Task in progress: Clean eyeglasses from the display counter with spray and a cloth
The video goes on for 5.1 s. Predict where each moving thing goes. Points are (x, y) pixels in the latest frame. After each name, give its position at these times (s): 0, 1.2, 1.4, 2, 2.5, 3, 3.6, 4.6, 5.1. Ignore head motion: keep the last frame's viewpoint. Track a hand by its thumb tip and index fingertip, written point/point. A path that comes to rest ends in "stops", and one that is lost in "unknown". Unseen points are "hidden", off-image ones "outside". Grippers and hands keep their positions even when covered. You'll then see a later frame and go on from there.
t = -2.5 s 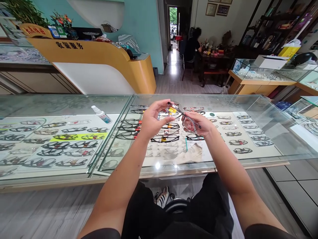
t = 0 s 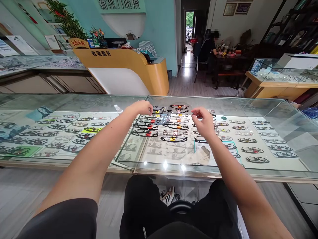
black-framed eyeglasses with yellow tag: (157, 110) (175, 97) (182, 105) (181, 108) (178, 110) (178, 110) (175, 110) (178, 109) (189, 107)
left hand: (150, 115)/(151, 114) (175, 105)/(172, 106) (182, 111)/(178, 114) (183, 116)/(179, 117) (181, 114)/(178, 116) (181, 114)/(178, 116) (183, 115)/(179, 117) (183, 117)/(182, 117) (171, 109)/(173, 110)
right hand: (194, 116)/(191, 113) (194, 111)/(194, 112) (190, 113)/(190, 116) (184, 118)/(187, 120) (195, 111)/(195, 112) (199, 110)/(202, 103) (187, 118)/(186, 113) (180, 122)/(181, 116) (189, 115)/(189, 109)

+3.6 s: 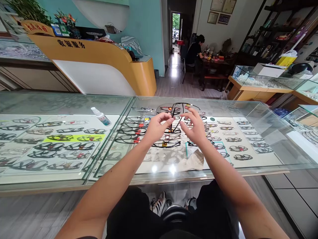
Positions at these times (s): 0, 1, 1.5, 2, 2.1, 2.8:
black-framed eyeglasses with yellow tag: (174, 117) (178, 115) (190, 112) (195, 111) (196, 110) (197, 108)
small spray bottle: (101, 117) (101, 117) (101, 117) (95, 115) (94, 115) (118, 106)
left hand: (176, 119)/(172, 121) (177, 121)/(175, 121) (163, 113)/(166, 114) (91, 108)/(84, 107) (99, 112)/(87, 110) (119, 100)/(121, 103)
right hand: (181, 122)/(179, 117) (173, 127)/(174, 120) (183, 119)/(181, 112) (189, 115)/(188, 110) (188, 115)/(188, 110) (191, 114)/(188, 110)

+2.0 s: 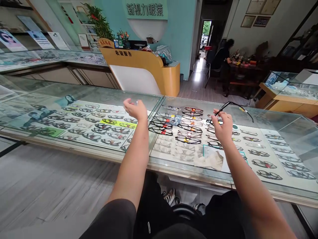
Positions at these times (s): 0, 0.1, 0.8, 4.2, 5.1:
small spray bottle: (138, 106) (137, 106) (157, 101) hidden (142, 108)
left hand: (136, 101)/(132, 100) (140, 104)/(133, 102) (158, 96)/(158, 99) unknown
right hand: (212, 116)/(212, 111) (212, 116)/(212, 111) (216, 115)/(212, 111) (216, 113)/(207, 114) (226, 109)/(213, 111)

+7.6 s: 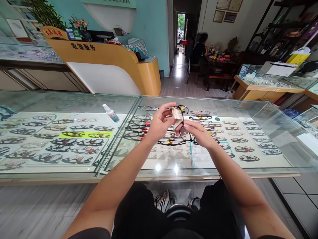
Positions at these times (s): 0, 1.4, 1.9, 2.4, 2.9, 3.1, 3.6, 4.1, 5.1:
black-framed eyeglasses with yellow tag: (182, 122) (179, 128) (182, 125) (182, 124) (179, 129) (182, 126) (197, 77) (198, 76) (183, 82)
beige cleaning cloth: (177, 118) (176, 120) (177, 119) (176, 117) (174, 118) (175, 118) (190, 58) (192, 58) (176, 67)
left hand: (180, 116)/(174, 107) (178, 114)/(177, 122) (183, 122)/(180, 119) (177, 113)/(177, 118) (177, 113)/(176, 120) (176, 113)/(177, 117) (195, 58)/(188, 65) (199, 67)/(192, 63) (175, 44)/(181, 69)
right hand: (183, 124)/(178, 132) (179, 128)/(175, 137) (182, 125)/(179, 136) (183, 123)/(178, 133) (178, 127)/(173, 135) (181, 124)/(176, 130) (193, 79)/(189, 94) (197, 70)/(191, 89) (181, 75)/(178, 89)

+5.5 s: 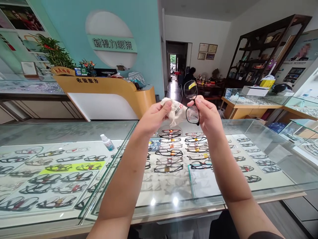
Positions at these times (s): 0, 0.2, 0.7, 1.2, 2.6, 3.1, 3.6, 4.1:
beige cleaning cloth: (173, 110) (180, 116) (183, 113) (189, 112) (189, 115) (182, 117) (184, 115) (187, 115)
left hand: (174, 100)/(176, 110) (183, 108)/(180, 122) (191, 108)/(189, 109) (199, 115)/(194, 108) (191, 110)/(194, 107) (186, 107)/(187, 109) (191, 107)/(190, 113) (193, 111)/(193, 106)
right hand: (194, 99)/(188, 106) (192, 98)/(184, 105) (188, 101)/(181, 106) (194, 96)/(188, 100) (196, 96)/(188, 101) (189, 101)/(181, 107) (193, 99)/(184, 105) (196, 98)/(185, 104)

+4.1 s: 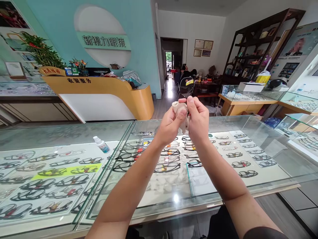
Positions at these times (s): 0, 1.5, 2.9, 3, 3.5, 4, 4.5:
black-framed eyeglasses with yellow tag: (186, 96) (192, 96) (184, 107) (185, 107) (184, 107) (188, 105) (190, 107)
beige cleaning cloth: (181, 114) (180, 113) (203, 181) (202, 181) (203, 185) (207, 189) (181, 136)
left hand: (186, 109)/(187, 104) (177, 101)/(184, 108) (205, 178)/(201, 171) (204, 171)/(198, 167) (202, 183)/(203, 173) (204, 189)/(205, 186) (181, 128)/(180, 131)
right hand: (188, 96)/(177, 103) (194, 92)/(184, 97) (187, 107)/(186, 117) (187, 107)/(186, 116) (187, 107)/(185, 116) (189, 105)/(189, 115) (193, 114)/(188, 120)

